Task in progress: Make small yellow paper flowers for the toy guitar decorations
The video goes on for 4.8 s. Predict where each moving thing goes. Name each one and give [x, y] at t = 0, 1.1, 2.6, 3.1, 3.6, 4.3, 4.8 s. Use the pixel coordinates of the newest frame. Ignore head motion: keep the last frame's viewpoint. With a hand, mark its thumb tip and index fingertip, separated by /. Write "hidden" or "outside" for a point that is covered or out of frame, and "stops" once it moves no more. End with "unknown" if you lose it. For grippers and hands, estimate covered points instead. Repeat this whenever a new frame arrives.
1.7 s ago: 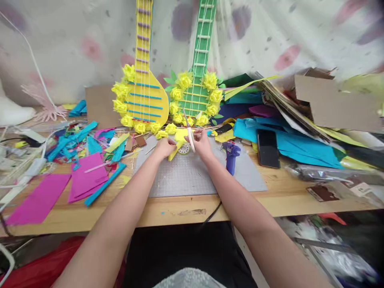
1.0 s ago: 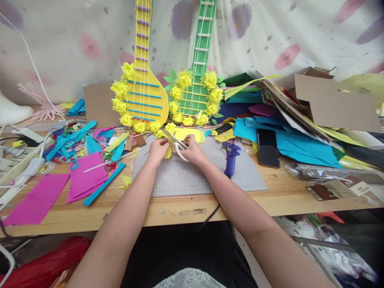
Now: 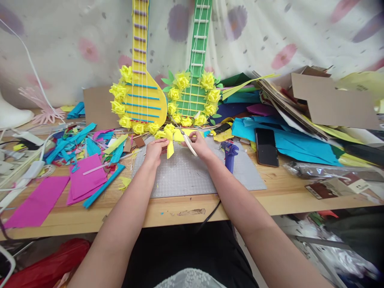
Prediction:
white-handled scissors: [187, 140] [188, 135] [189, 139] [185, 152] stops
folded yellow paper flower piece: [170, 143] [166, 135] hidden [156, 130] [161, 136] [161, 139] [166, 141]
round openwork wheel-like disc: [168, 142] [168, 142] [168, 142] [168, 142] [170, 141] [176, 141] [181, 135]
right hand: [181, 144]/[191, 137] [182, 136]/[191, 135] [190, 146]/[196, 136] [190, 153]/[188, 149] [166, 147]/[171, 138] [168, 148]/[175, 137] [176, 144]/[180, 130]

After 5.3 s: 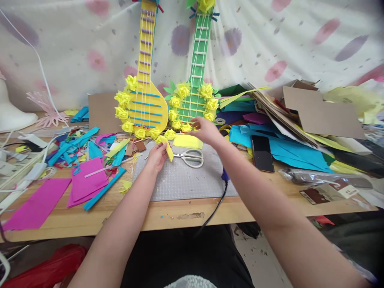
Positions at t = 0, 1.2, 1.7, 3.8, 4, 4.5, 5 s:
white-handled scissors: [188, 158] [188, 158] [188, 158] hidden [111, 152] stops
folded yellow paper flower piece: [166, 146] [170, 151] [171, 150] [178, 145] [177, 146] [170, 153] [169, 154]
right hand: [190, 134]/[192, 122] [170, 149]/[171, 150] [173, 148]/[174, 148] [180, 148]/[182, 149] [178, 149]/[180, 150] [171, 155]/[169, 154] [174, 149]/[172, 139]

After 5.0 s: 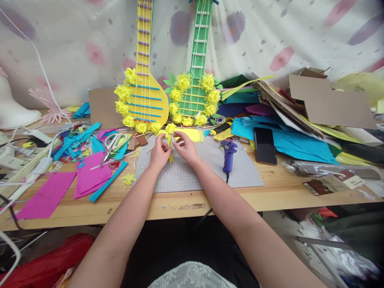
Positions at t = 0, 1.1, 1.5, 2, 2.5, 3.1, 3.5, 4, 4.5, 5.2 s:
left hand: [171, 148]/[166, 135] [167, 148]/[165, 132] [166, 146]/[161, 132] [167, 147]/[165, 135] [166, 148]/[167, 134] [165, 148]/[164, 135] [166, 149]/[167, 140] [166, 148]/[168, 135] [167, 147]/[171, 135] [172, 147]/[172, 144]
right hand: [175, 143]/[172, 133] [174, 148]/[169, 147] [175, 147]/[171, 146] [176, 145]/[172, 144] [176, 147]/[171, 147] [178, 145]/[173, 144] [178, 146]/[173, 145] [177, 146]/[173, 146] [175, 148]/[171, 148] [177, 145]/[174, 144]

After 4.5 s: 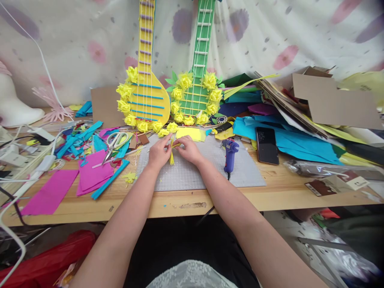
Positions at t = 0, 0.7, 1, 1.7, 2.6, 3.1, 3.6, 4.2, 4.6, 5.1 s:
left hand: [168, 146]/[173, 134] [174, 146]/[174, 143] [174, 146]/[175, 145] [168, 145]/[169, 144] [168, 145]/[168, 145] [176, 152]/[173, 141] [171, 148]/[172, 146] [173, 149]/[172, 147] [173, 148]/[172, 147] [170, 148]/[169, 147]

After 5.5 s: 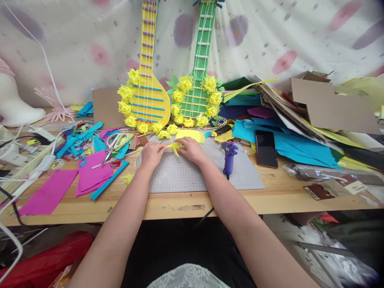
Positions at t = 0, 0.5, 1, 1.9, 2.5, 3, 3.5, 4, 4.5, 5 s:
thin pale stick: hidden hidden hidden [169, 139] [184, 138] [180, 144] [176, 146] [174, 145] [174, 147] [178, 145]
left hand: [167, 147]/[166, 147] [167, 147]/[167, 147] [168, 148]/[168, 146] [166, 143]/[165, 144] [174, 151]/[168, 141] [172, 153]/[171, 144] [173, 154]/[174, 148] [171, 151]/[170, 147] stops
right hand: [177, 149]/[175, 143] [178, 147]/[177, 146] [182, 147]/[181, 147] [182, 143]/[177, 136] [184, 139]/[183, 140] [184, 147]/[182, 144] [173, 147]/[174, 147] [174, 151]/[172, 146] [174, 149]/[171, 148] [176, 147]/[173, 145]

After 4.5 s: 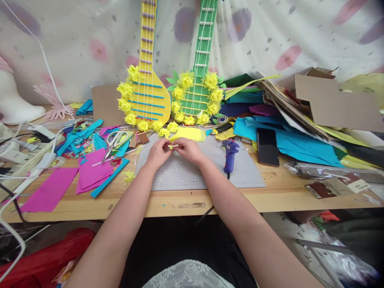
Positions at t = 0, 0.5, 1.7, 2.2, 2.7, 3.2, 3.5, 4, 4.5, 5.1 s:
thin pale stick: [174, 145] [178, 143] [180, 140] [181, 140] [180, 144] [180, 144] [178, 146] [181, 140] stops

